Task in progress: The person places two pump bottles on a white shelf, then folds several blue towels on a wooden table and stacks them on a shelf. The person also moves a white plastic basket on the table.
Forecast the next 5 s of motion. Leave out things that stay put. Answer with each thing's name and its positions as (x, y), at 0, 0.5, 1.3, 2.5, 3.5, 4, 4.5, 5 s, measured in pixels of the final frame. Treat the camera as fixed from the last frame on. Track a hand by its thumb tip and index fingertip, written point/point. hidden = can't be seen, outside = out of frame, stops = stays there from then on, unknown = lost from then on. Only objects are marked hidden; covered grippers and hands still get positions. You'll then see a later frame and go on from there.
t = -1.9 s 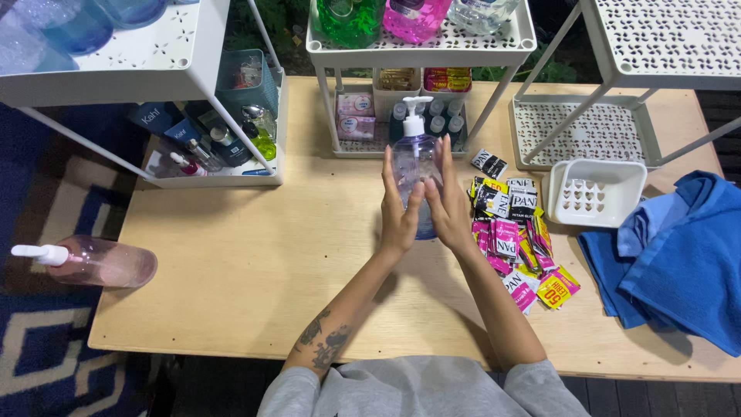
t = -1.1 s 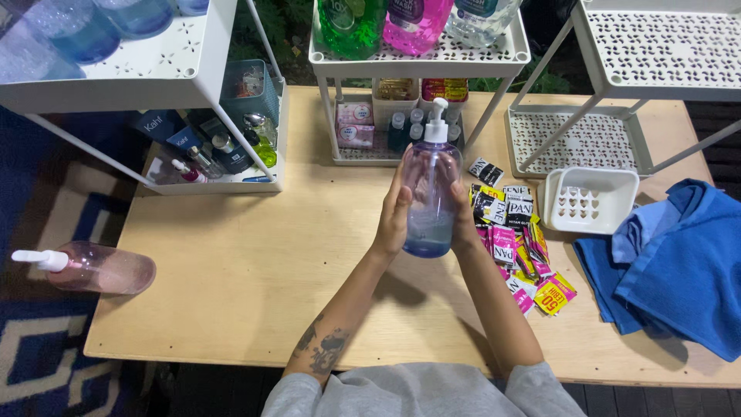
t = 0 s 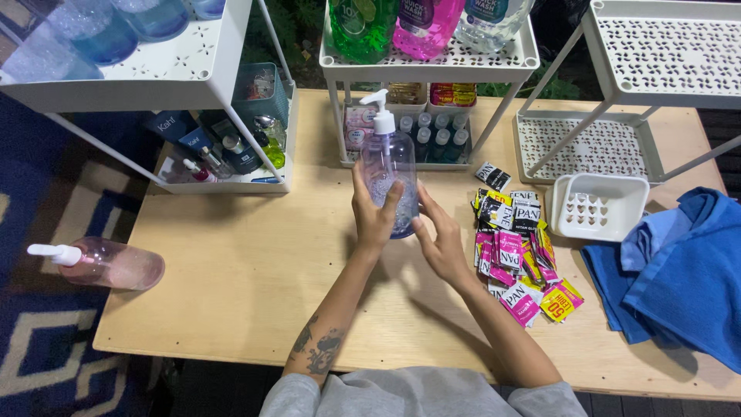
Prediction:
clear blue pump bottle: (389, 180) (423, 194) (244, 67) outside (215, 11) stops
clear pink pump bottle: (113, 265) (113, 265) (113, 265) (113, 265) (113, 265) (113, 265) (142, 246) (301, 220)
left hand: (404, 181)/(372, 152) (424, 192)/(401, 162) (250, 88)/(181, 30) outside (163, 25)/outside (114, 241)/(48, 262) (161, 238)/(118, 242) (296, 217)/(269, 188)
right hand: (416, 210)/(423, 180) (435, 173)/(447, 138) (397, 207)/(388, 202) (391, 193)/(381, 193) (334, 216)/(327, 211) (212, 239)/(200, 219) (180, 244)/(168, 213) (310, 209)/(307, 166)

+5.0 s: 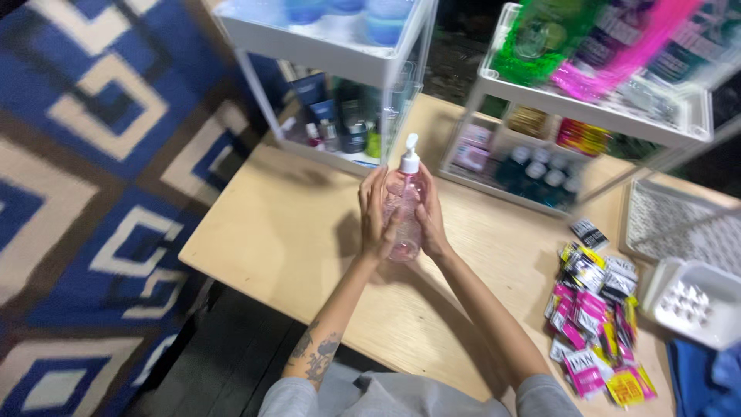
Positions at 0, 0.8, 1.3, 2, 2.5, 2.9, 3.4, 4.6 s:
clear pink pump bottle: (404, 212) (561, 237) (569, 224) (579, 231) (584, 236) (560, 257) (588, 241) (559, 220)
left hand: (404, 207)/(385, 174) (579, 287)/(585, 230) (592, 223)/(558, 170) (572, 214)/(560, 180) (580, 296)/(590, 278) (613, 228)/(619, 191) (537, 273)/(550, 260) (537, 195)/(549, 182)
right hand: (421, 205)/(422, 164) (597, 223)/(571, 205) (619, 210)/(607, 182) (578, 222)/(612, 198) (617, 226)/(596, 208) (580, 234)/(571, 212) (628, 229)/(610, 207) (559, 200)/(576, 167)

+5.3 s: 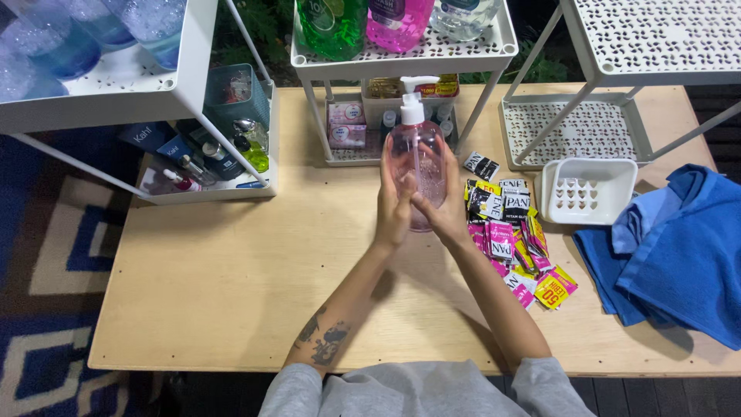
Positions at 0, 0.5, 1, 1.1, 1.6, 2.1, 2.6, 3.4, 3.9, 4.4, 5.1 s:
clear pink pump bottle: (417, 174) (440, 168) (421, 186) (418, 188) (392, 183) (362, 185) (149, 131) outside outside (75, 21) (75, 21)
left hand: (407, 180)/(388, 141) (470, 265)/(480, 237) (431, 142)/(408, 93) (422, 149)/(397, 108) (406, 185)/(377, 153) (374, 191)/(344, 157) (157, 152)/(88, 100) outside outside (50, 3)/outside (465, 142)/(467, 130)
right hand: (418, 195)/(441, 144) (448, 177)/(457, 139) (422, 196)/(442, 155) (418, 197)/(440, 155) (429, 187)/(426, 153) (381, 185)/(390, 144) (318, 227)/(307, 215) (332, 220)/(322, 224) (328, 218)/(317, 223) (333, 212)/(323, 216) (510, 192)/(513, 176)

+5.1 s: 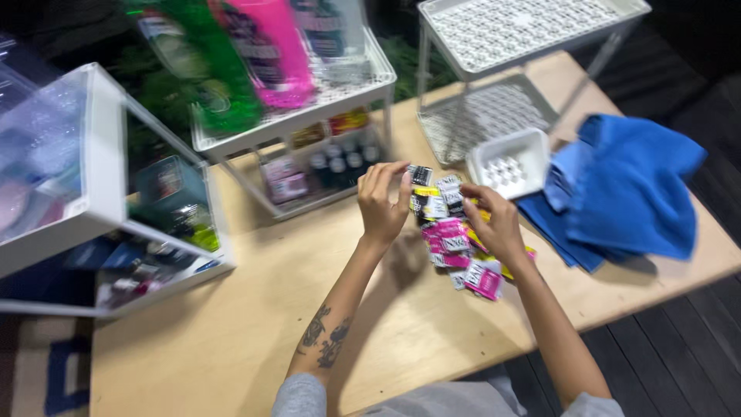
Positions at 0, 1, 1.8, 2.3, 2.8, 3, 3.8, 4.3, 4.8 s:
dark blue towel: (634, 188) (670, 177) (573, 149) (304, 239) (258, 250) (214, 239) (288, 278) (302, 256) (303, 256)
left hand: (408, 174)/(405, 163) (630, 251)/(633, 210) (525, 132)/(528, 95) (278, 223)/(283, 174) (158, 208)/(151, 199) (105, 234)/(99, 227) (250, 317)/(248, 305) (262, 263)/(233, 242) (264, 307)/(234, 307)
right hand: (466, 202)/(464, 186) (692, 224)/(708, 230) (498, 203)/(560, 128) (381, 164)/(382, 161) (352, 139)/(339, 126) (383, 129)/(387, 124) (401, 244)/(403, 234) (354, 205)/(351, 182) (354, 276)/(347, 234)

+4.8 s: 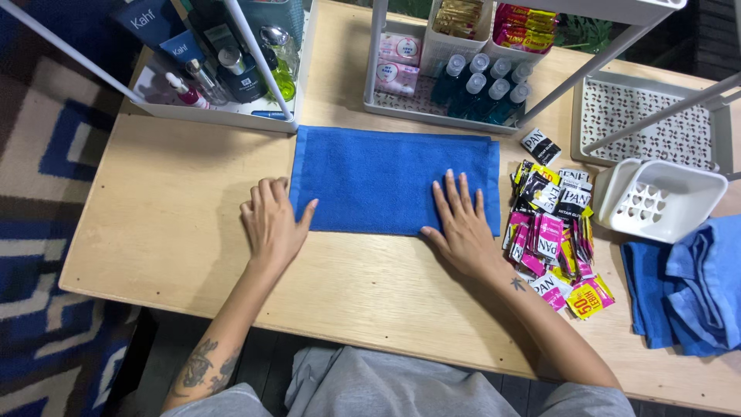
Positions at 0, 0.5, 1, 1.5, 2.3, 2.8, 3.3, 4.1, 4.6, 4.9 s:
dark blue towel: (396, 183) (406, 185) (420, 188) (422, 187) (450, 218) (446, 213) (447, 216) (420, 203) (278, 181) (278, 188)
left hand: (314, 204)/(283, 185) (332, 193)/(319, 191) (422, 224)/(406, 176) (366, 195)/(345, 168) (415, 210)/(420, 187) (429, 190)/(423, 171) (460, 225)/(468, 177) (403, 186)/(400, 169) (246, 171)/(235, 151) (340, 204)/(315, 156)
right hand: (422, 227)/(438, 181) (364, 247)/(363, 205) (432, 210)/(433, 188) (414, 217)/(412, 192) (492, 241)/(496, 211) (502, 226)/(514, 209) (452, 241)/(481, 202) (458, 243)/(475, 199) (451, 243)/(455, 205) (457, 244)/(462, 208)

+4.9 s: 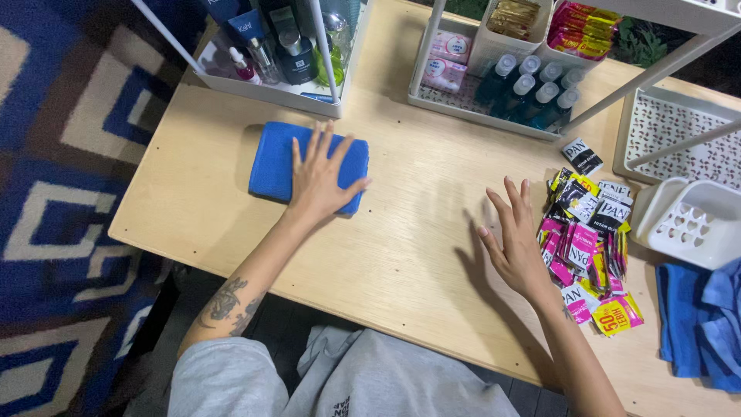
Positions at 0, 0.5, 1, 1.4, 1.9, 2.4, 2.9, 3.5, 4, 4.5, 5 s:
light blue towel: (722, 322) (722, 322) outside outside outside (436, 179) (434, 170) (435, 155) (472, 131) (522, 94) (436, 200)
left hand: (367, 181)/(347, 132) (533, 211)/(536, 168) outside outside (684, 197)/(739, 169) (373, 125)/(364, 101) (360, 186)/(339, 178) (358, 226)/(329, 223) (313, 121)/(309, 119) (309, 57)/(304, 48) (313, 211)/(302, 211)
right hand: (478, 229)/(488, 193) (628, 247)/(633, 232) outside outside outside (462, 257)/(468, 216) (478, 216)/(477, 210) (511, 207)/(564, 153) (647, 134)/(667, 111) (706, 152)/(716, 139) (537, 275)/(536, 249)

